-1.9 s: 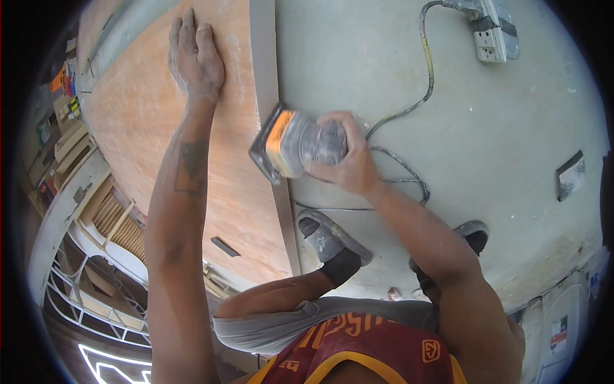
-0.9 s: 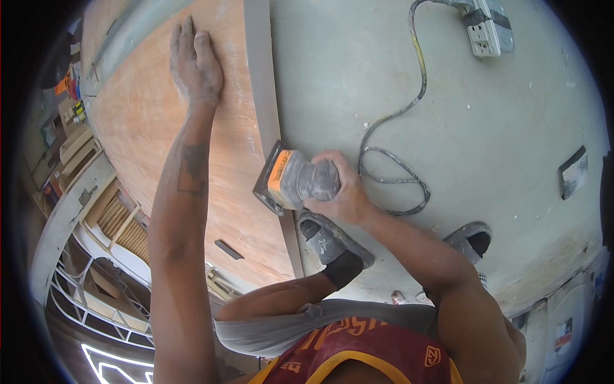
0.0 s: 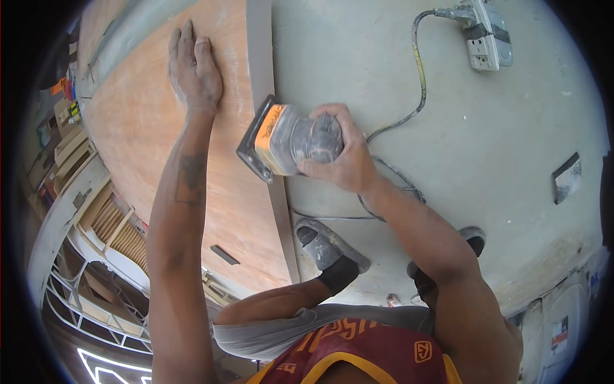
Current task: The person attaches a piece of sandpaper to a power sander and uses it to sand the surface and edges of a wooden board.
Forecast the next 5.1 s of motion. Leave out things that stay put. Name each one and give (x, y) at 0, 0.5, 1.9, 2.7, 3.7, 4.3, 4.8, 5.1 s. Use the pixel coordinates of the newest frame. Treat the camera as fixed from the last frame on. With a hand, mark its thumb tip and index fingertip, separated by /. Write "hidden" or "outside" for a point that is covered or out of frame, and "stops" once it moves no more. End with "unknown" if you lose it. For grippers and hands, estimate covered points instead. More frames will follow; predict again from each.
orange and gray power sander: (288, 139) (287, 105) (289, 154) (302, 242) (296, 243) (297, 234) (290, 202) (301, 237)
left hand: (203, 37)/(191, 20) (202, 35)/(188, 21) (203, 32)/(187, 16) (229, 151)/(209, 125) (234, 148)/(211, 122) unknown
right hand: (301, 171)/(315, 120) (300, 123)/(318, 72) (296, 171)/(323, 122) (309, 254)/(333, 227) (299, 255)/(314, 227) (302, 248)/(315, 218) (299, 216)/(317, 182) (304, 243)/(318, 217)

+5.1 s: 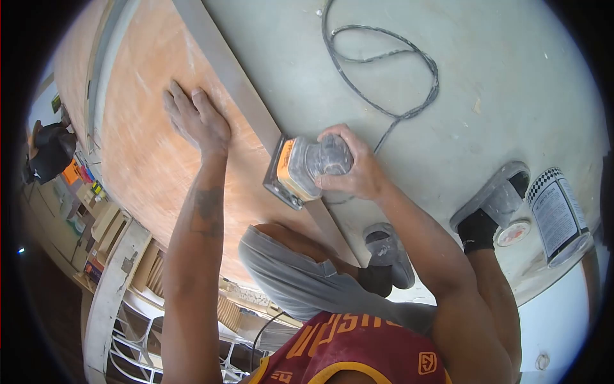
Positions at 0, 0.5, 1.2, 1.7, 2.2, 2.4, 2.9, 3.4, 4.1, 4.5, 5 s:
orange and gray power sander: (306, 167) (289, 139) (288, 146) (292, 154) (286, 131) (280, 122) (305, 160) (284, 127) (254, 97) (271, 121) (326, 199)
right hand: (313, 173)/(319, 132) (297, 147)/(302, 101) (296, 157)/(301, 107) (299, 164)/(301, 114) (295, 136)/(302, 91) (291, 128)/(299, 84) (316, 162)/(321, 121) (300, 139)/(306, 96) (270, 104)/(278, 61) (289, 135)/(294, 89) (335, 207)/(342, 171)

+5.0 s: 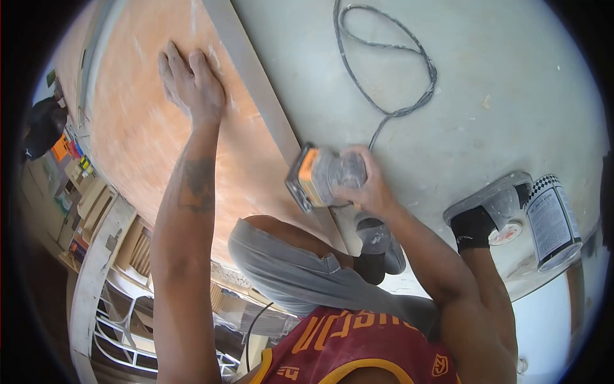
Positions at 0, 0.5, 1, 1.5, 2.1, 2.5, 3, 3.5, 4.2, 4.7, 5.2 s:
orange and gray power sander: (324, 177) (330, 196) (322, 175) (320, 192) (332, 208) (311, 154) (310, 160) (290, 123) (364, 207) (361, 216) (335, 213)
right hand: (334, 186)/(344, 149) (339, 210)/(346, 170) (333, 191)/(342, 145) (334, 208)/(337, 159) (339, 219)/(348, 179) (328, 175)/(331, 127) (327, 183)/(328, 129) (311, 143)/(309, 85) (379, 214)/(378, 176) (374, 222)/(373, 189) (345, 225)/(349, 188)

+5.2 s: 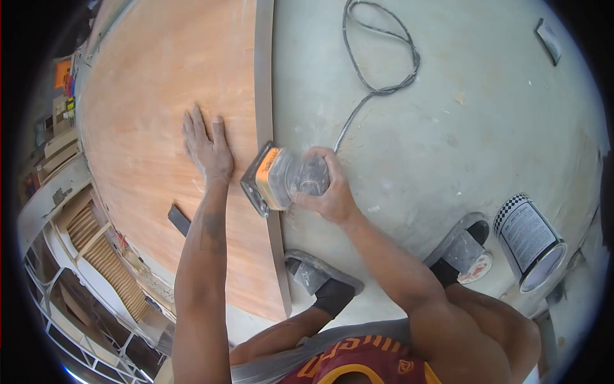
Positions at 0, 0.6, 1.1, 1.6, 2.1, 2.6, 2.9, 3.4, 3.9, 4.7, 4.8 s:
orange and gray power sander: (284, 178) (284, 126) (282, 108) (282, 77) (279, 65) (278, 75) (279, 34) (277, 27) (285, 75) (282, 52) (283, 91)
right hand: (292, 194)/(307, 153) (290, 134)/(307, 99) (287, 123)/(306, 85) (292, 88)/(311, 56) (293, 81)/(307, 48) (289, 91)/(303, 54) (294, 47)/(310, 17) (296, 26)/(309, 10) (295, 85)/(310, 57) (297, 53)/(309, 38) (292, 99)/(310, 70)

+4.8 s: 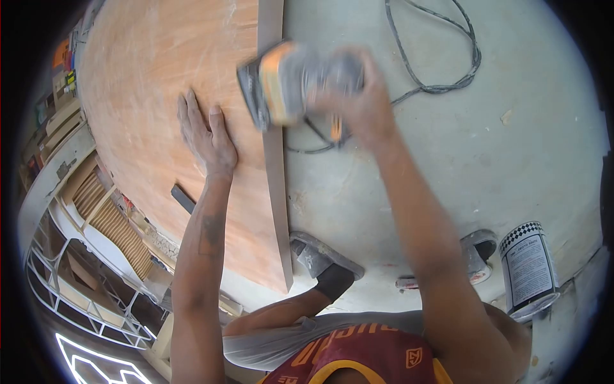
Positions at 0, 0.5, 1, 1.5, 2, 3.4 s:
orange and gray power sander: (296, 83) (291, 102) (286, 78) (285, 39) (296, 181) (297, 209)
right hand: (307, 96)/(332, 55) (302, 129)/(327, 79) (301, 105)/(327, 50) (312, 54)/(327, 16) (303, 196)/(323, 160) (309, 214)/(312, 190)

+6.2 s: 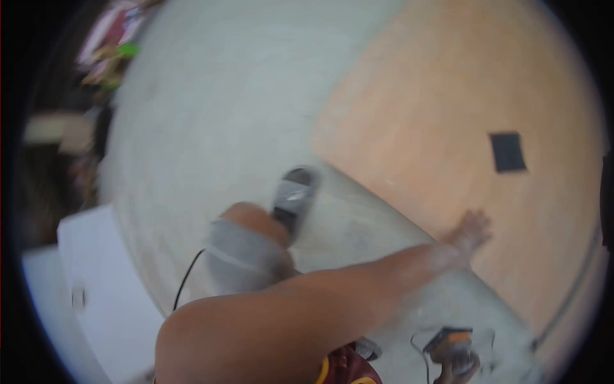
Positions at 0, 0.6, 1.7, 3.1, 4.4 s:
orange and gray power sander: (453, 349) (463, 362) outside (430, 313) (432, 326)
left hand: (477, 259)/(492, 229) (436, 214)/(463, 208) (432, 199)/(457, 197) (449, 225)/(471, 204) (449, 219)/(469, 201)
right hand: (449, 359)/(472, 351) (450, 371)/(473, 380) outside (421, 327)/(425, 316) (422, 327)/(429, 342)

